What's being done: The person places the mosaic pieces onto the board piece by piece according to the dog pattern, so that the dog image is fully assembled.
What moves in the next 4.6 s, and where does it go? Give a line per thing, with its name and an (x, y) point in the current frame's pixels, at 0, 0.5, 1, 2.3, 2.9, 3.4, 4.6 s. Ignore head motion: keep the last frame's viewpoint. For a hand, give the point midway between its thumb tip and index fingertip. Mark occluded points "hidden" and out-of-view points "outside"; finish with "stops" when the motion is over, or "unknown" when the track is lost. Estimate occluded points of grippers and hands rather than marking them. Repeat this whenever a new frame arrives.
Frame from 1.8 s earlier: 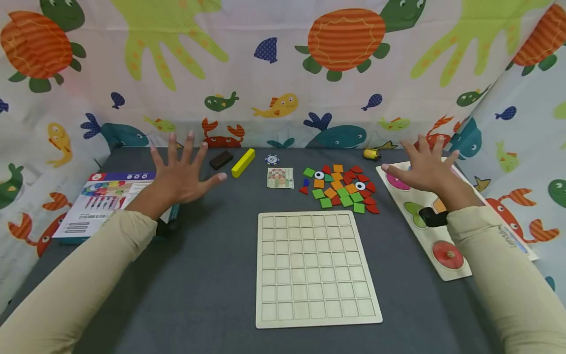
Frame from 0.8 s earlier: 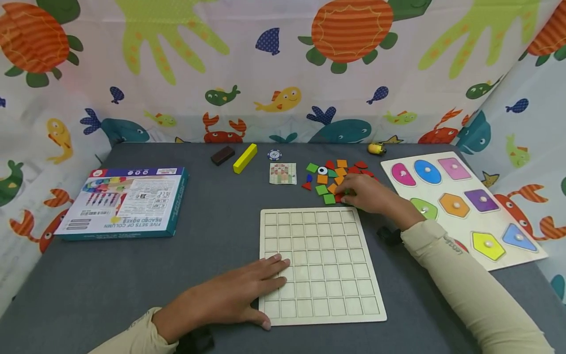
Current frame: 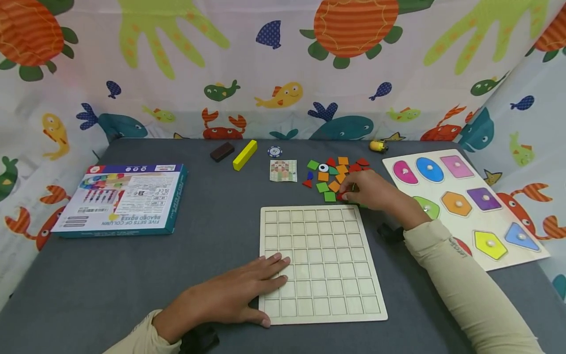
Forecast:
red quarter-circle tile: (341, 197) (303, 205) (284, 216) stops
orange square tile: (334, 186) (334, 186) (334, 186) (338, 188) (308, 206) (297, 214) (298, 214)
right hand: (342, 196) (306, 202) (285, 214) (338, 192) (309, 201) (299, 213) (354, 168)

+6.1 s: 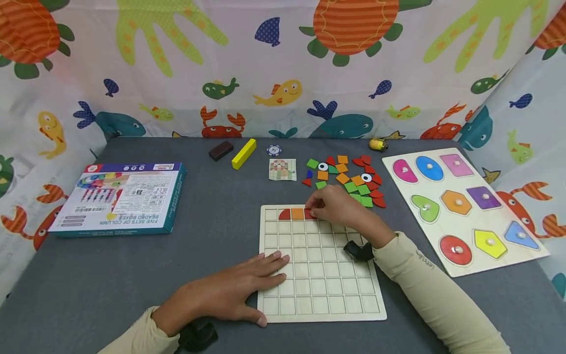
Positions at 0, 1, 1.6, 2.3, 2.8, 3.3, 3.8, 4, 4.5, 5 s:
red quarter-circle tile: (377, 179) hidden hidden (375, 177) (362, 170) (319, 188) (283, 214) (274, 224) stops
right hand: (309, 212) (334, 174) (361, 167) (373, 178) (358, 169) (319, 188) (284, 213) (276, 221) (272, 227) (276, 220)

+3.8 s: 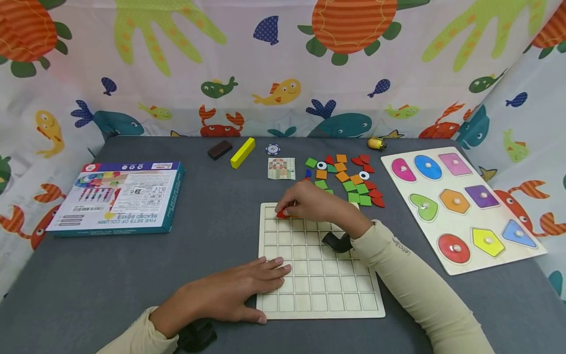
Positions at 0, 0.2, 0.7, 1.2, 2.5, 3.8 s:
red quarter-circle tile: (282, 213) (273, 223) stops
green square tile: (329, 192) (329, 192) (329, 192) (329, 192) (329, 192) (316, 194)
right hand: (283, 212) (274, 220) (271, 226) (275, 219) (273, 221) (317, 193)

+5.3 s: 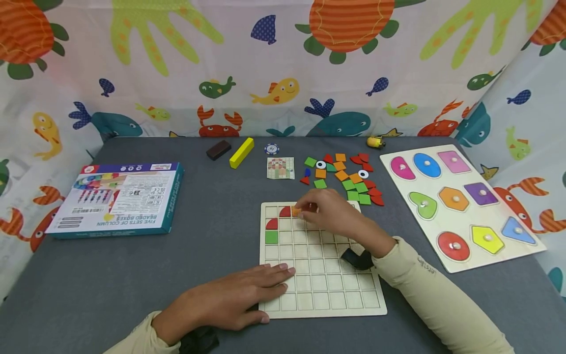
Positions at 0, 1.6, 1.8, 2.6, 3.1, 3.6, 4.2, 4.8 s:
red quarter-circle tile: (377, 201) (375, 201) (377, 191) (300, 225) (270, 251) stops
right hand: (300, 213) (376, 199) (374, 192) (302, 222) (273, 247) (273, 243) (315, 195) (348, 174)

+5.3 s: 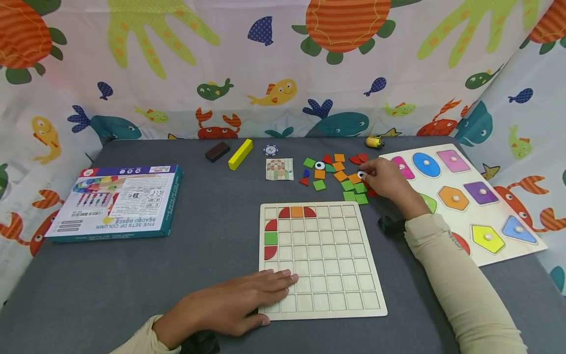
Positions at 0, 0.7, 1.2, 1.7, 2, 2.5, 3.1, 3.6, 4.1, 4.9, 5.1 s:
round white eye tile: (362, 174) (356, 172) (315, 195) (290, 215) (284, 225) stops
small red triangle tile: (304, 182) (304, 182) (304, 182) (304, 182) (304, 182) (304, 182) (304, 182) (303, 181) (303, 192) (298, 226) (298, 227)
right hand: (361, 173) (352, 173) (313, 193) (288, 216) (282, 224) (287, 213) (308, 185) (304, 182) (303, 191) (299, 225) (299, 226)

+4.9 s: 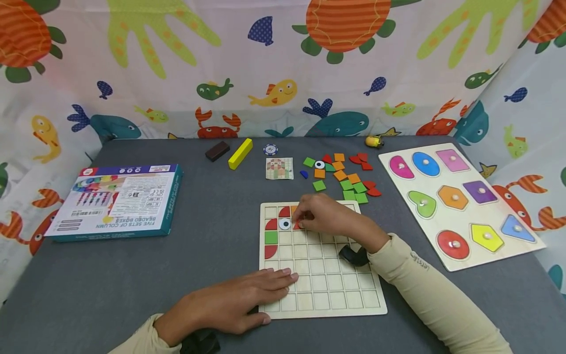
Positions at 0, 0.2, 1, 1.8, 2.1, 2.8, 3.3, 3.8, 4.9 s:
round white eye tile: (319, 164) (319, 164) (319, 165) (320, 166) (317, 185) (312, 223) stops
red quarter-circle tile: (374, 193) (374, 193) (374, 193) (374, 193) (374, 193) (374, 193) (374, 193) (374, 193) (321, 203)
right hand: (299, 224) (299, 225) (321, 169) (322, 166) (318, 182) (312, 220) (327, 199) (368, 181) (323, 202)

